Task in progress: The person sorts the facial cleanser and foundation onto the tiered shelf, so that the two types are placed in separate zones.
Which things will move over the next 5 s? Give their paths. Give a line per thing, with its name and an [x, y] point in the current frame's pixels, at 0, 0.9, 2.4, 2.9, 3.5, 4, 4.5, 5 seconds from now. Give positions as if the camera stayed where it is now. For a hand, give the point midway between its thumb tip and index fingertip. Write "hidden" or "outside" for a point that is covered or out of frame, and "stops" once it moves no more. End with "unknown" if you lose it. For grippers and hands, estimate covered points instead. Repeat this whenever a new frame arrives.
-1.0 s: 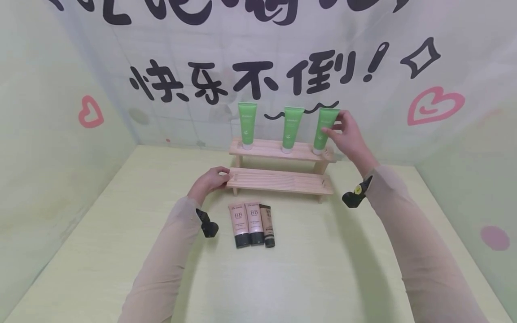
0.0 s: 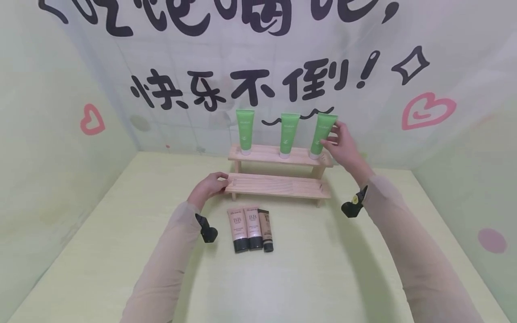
right hand: [329, 129] [332, 147] [284, 197] [274, 212] [266, 219] [263, 227] [265, 222] [267, 215]

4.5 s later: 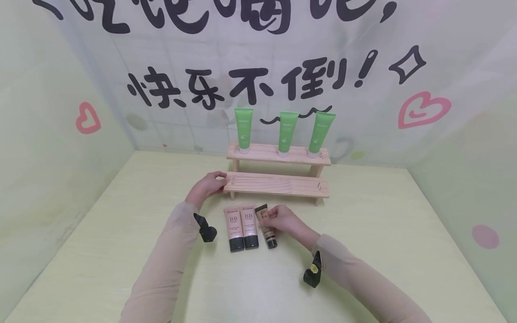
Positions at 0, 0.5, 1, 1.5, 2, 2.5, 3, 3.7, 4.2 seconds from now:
small brown foundation tube: [267, 226] [267, 219] [269, 213] [265, 203] [257, 191] [252, 180] [246, 172] [242, 168] [243, 169]
right hand: [264, 221] [266, 214] [267, 206] [264, 198] [256, 185] [251, 176] [247, 168] stops

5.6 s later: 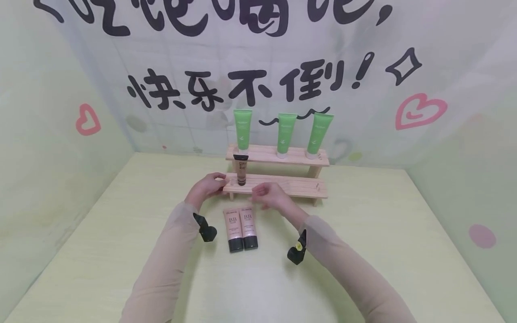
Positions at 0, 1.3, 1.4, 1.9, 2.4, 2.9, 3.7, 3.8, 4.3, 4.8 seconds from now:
pink BB cream tube: [249, 228] [248, 227] [249, 226] [251, 226] [256, 221] [262, 214] [270, 193] [271, 190] [278, 177] [282, 169]
right hand: [251, 196] [245, 224] [245, 224] [249, 219] [255, 214] [261, 206] [269, 189] [271, 186] [279, 173] [283, 164]

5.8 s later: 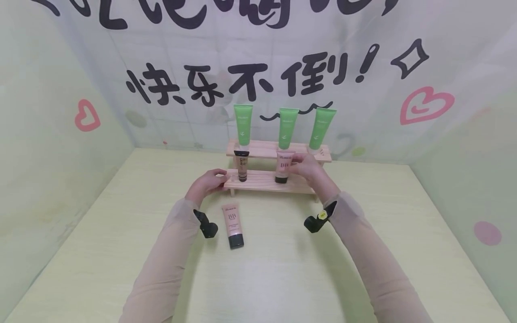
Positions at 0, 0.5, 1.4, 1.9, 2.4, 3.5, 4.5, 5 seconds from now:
pink BB cream tube: [233, 225] [233, 225] [233, 225] [233, 225] [233, 225] [233, 226] [246, 227] [262, 219]
right hand: [284, 164] [287, 165] [287, 181] [268, 196] [248, 207] [231, 225] [245, 223] [261, 217]

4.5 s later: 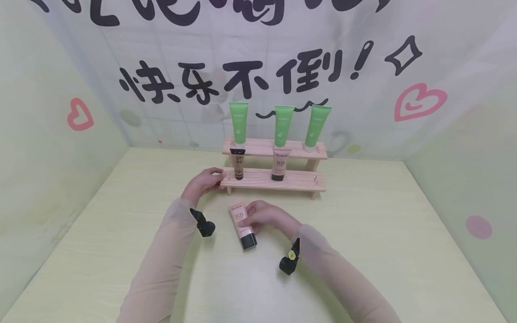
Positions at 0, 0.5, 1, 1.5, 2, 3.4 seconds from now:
pink BB cream tube: [243, 225] [258, 217] [271, 213] [278, 210] [291, 200] [313, 165]
right hand: [242, 221] [257, 215] [270, 210] [277, 206] [292, 197] [315, 161]

